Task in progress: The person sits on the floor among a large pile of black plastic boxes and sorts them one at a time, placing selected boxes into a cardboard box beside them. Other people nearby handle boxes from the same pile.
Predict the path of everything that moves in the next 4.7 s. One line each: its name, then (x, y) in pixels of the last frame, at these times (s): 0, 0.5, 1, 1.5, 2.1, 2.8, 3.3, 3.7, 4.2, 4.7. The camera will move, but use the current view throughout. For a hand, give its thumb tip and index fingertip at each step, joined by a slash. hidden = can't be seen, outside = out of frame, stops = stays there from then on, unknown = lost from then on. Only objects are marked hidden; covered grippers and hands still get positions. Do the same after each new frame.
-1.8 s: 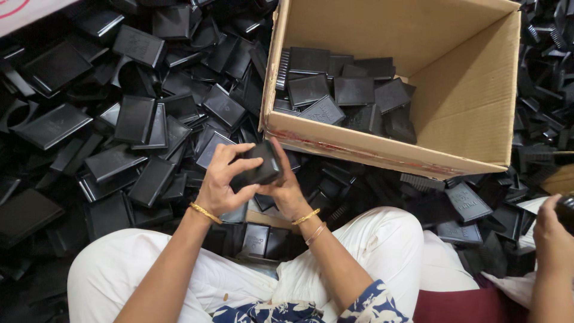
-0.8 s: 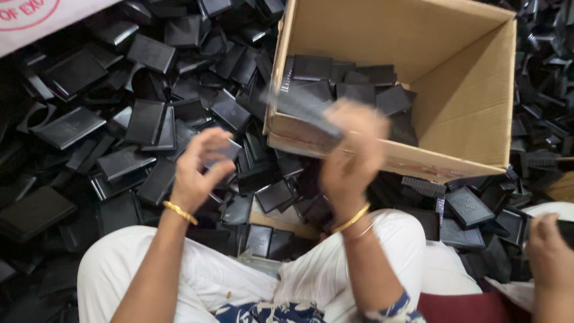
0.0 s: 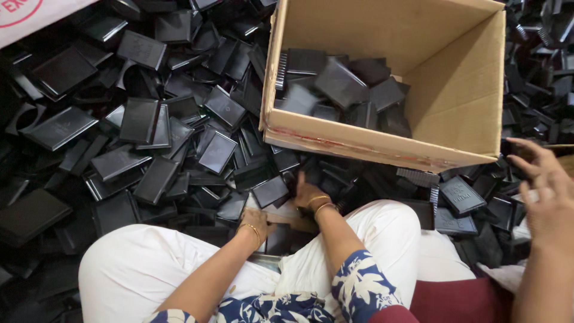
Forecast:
black plastic box: hidden hidden hidden (184, 159) (222, 161) (255, 169) (268, 159) (371, 47) (401, 76) (401, 76)
black plastic box lid: (140, 49) (140, 49) (140, 49) (140, 49) (140, 49) (140, 49) (140, 49) (140, 49) (140, 49) (126, 61)
left hand: (271, 232)/(274, 225) (261, 218)/(267, 208) (242, 212)/(246, 194) (196, 171)/(168, 155) (221, 170)/(213, 143) (257, 186)/(254, 159) (256, 178)/(247, 150) (183, 141)/(170, 119) (166, 76)/(164, 66) (144, 55)/(152, 29)
right hand: (288, 205)/(297, 172) (290, 197)/(303, 170) (265, 187)/(268, 171) (248, 130)/(255, 110) (248, 192)/(244, 172) (275, 185)/(276, 150) (288, 161)/(287, 141) (342, 99)/(353, 87) (278, 229)/(269, 189) (258, 221)/(252, 216)

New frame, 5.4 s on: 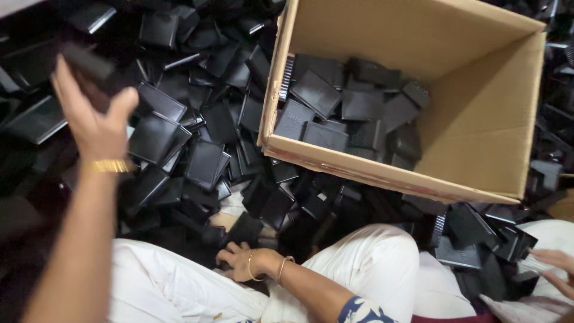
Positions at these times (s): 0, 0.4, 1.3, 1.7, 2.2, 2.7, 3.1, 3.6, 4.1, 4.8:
black plastic box lid: (91, 76) (160, 137) (155, 135) stops
black plastic box: hidden hidden (227, 205) (250, 194) (234, 200) (228, 202) (224, 210) (402, 154) stops
left hand: (133, 101)/(67, 55) (178, 171)/(141, 136) (232, 205)/(230, 174) (235, 200)/(230, 168) (224, 195)/(218, 172) (218, 180)/(216, 168) (217, 182)/(205, 181) (232, 188)/(221, 177) (216, 181)/(211, 169) (226, 192)/(221, 172)
right hand: (223, 278)/(216, 263) (242, 273)/(243, 251) (242, 209)/(237, 171) (261, 172)/(253, 155) (249, 183)/(253, 160) (250, 183)/(252, 168) (246, 190)/(250, 172) (226, 209)/(234, 173) (265, 280)/(252, 240) (239, 244)/(235, 216)

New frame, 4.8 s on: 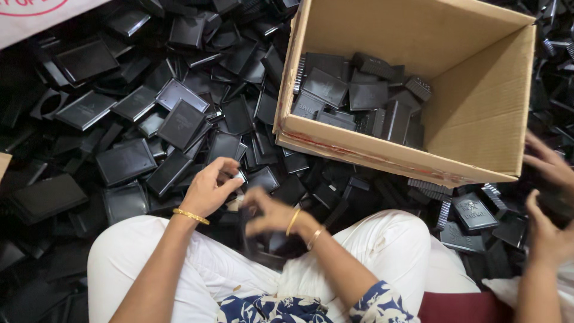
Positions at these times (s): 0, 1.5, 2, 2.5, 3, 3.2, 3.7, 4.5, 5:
black plastic box: (251, 220) (257, 181) (254, 177) (257, 179) (400, 81) stops
black plastic box: hidden hidden hidden hidden hidden hidden hidden (251, 180) (267, 179)
left hand: (241, 182)/(237, 165) (242, 210)/(242, 164) (254, 202)/(250, 173) (239, 185)/(237, 163) (245, 178)/(248, 170) (254, 198)/(276, 183) (256, 194)/(269, 175) (243, 191)/(238, 166) (254, 208)/(265, 178)
right hand: (252, 234)/(248, 208) (264, 195)/(270, 160) (259, 200)/(269, 160) (278, 180)/(281, 163) (294, 186)/(303, 168) (304, 189)/(322, 174) (302, 181)/(320, 171) (265, 201)/(281, 189) (272, 205)/(284, 153)

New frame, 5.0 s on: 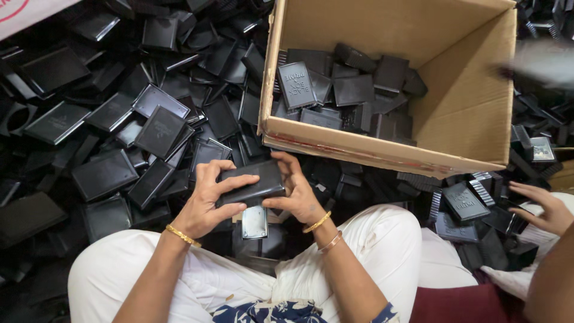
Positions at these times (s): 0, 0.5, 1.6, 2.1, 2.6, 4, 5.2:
black plastic box: (251, 182) (260, 183) (411, 105) stops
black plastic box: hidden hidden hidden hidden hidden (242, 179) (254, 176)
left hand: (244, 211)/(253, 180) (253, 209)/(250, 173) (261, 224)/(260, 195) (226, 103)/(219, 85) (217, 144)/(206, 129) (250, 200)/(234, 171) (253, 203)/(236, 171)
right hand: (262, 208)/(272, 153) (272, 188)/(274, 159) (296, 216)/(297, 206) (259, 219)/(252, 201) (236, 249)/(233, 214) (255, 193)/(264, 160) (269, 179)/(276, 148)

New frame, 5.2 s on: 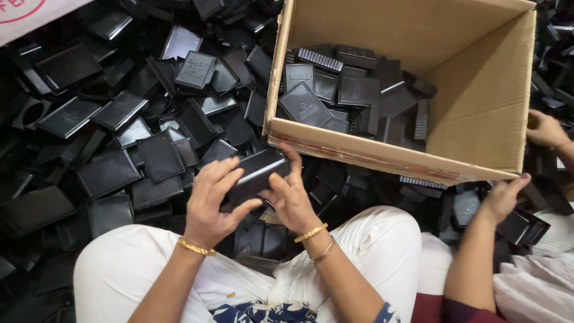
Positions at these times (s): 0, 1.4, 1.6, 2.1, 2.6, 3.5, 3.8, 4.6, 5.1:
black plastic box: hidden (224, 141) (262, 192) (255, 187) (260, 179) (393, 63) stops
black plastic box: (196, 70) (196, 70) (196, 70) (196, 70) (196, 70) (196, 70) (199, 67) (243, 183) (249, 188)
left hand: (257, 203)/(241, 170) (211, 156)/(211, 144) (262, 223)/(255, 189) (257, 214)/(253, 183) (243, 193)/(237, 171) (174, 92)/(169, 83) (211, 94)/(197, 67) (235, 208)/(231, 178) (240, 218)/(244, 183)
right hand: (273, 179)/(282, 148) (259, 189)/(269, 154) (271, 197)/(272, 163) (275, 209)/(270, 163) (277, 176)/(277, 146) (259, 218)/(238, 197) (264, 211)/(249, 181) (262, 204)/(264, 157) (267, 213)/(282, 144)

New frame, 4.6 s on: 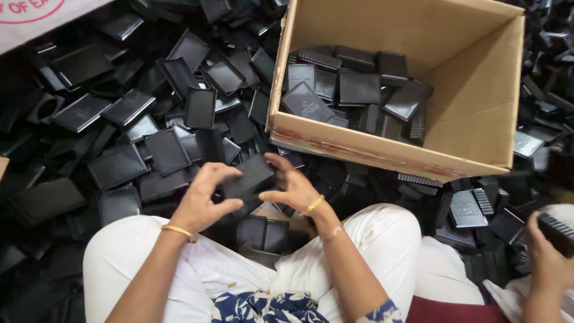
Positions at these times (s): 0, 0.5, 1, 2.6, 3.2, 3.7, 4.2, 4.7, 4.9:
black plastic box: (247, 178) (252, 182) (267, 180) hidden hidden hidden hidden hidden hidden
black plastic box: hidden hidden hidden (242, 209) (253, 202) (262, 184) (243, 178) (257, 173) (262, 173)
left hand: (238, 203)/(234, 174) (242, 213)/(246, 179) (254, 213)/(250, 172) (192, 51)/(186, 19) (193, 108)/(186, 105) (213, 151)/(213, 118) (226, 179)/(234, 155) (247, 203)/(251, 174) (256, 204)/(256, 172)
right hand: (264, 200)/(266, 155) (268, 208)/(284, 142) (290, 160)/(292, 147) (253, 230)/(245, 195) (255, 221)/(255, 184) (254, 195)/(268, 161) (265, 167)/(258, 164) (278, 165)/(269, 146) (286, 158)/(273, 143)

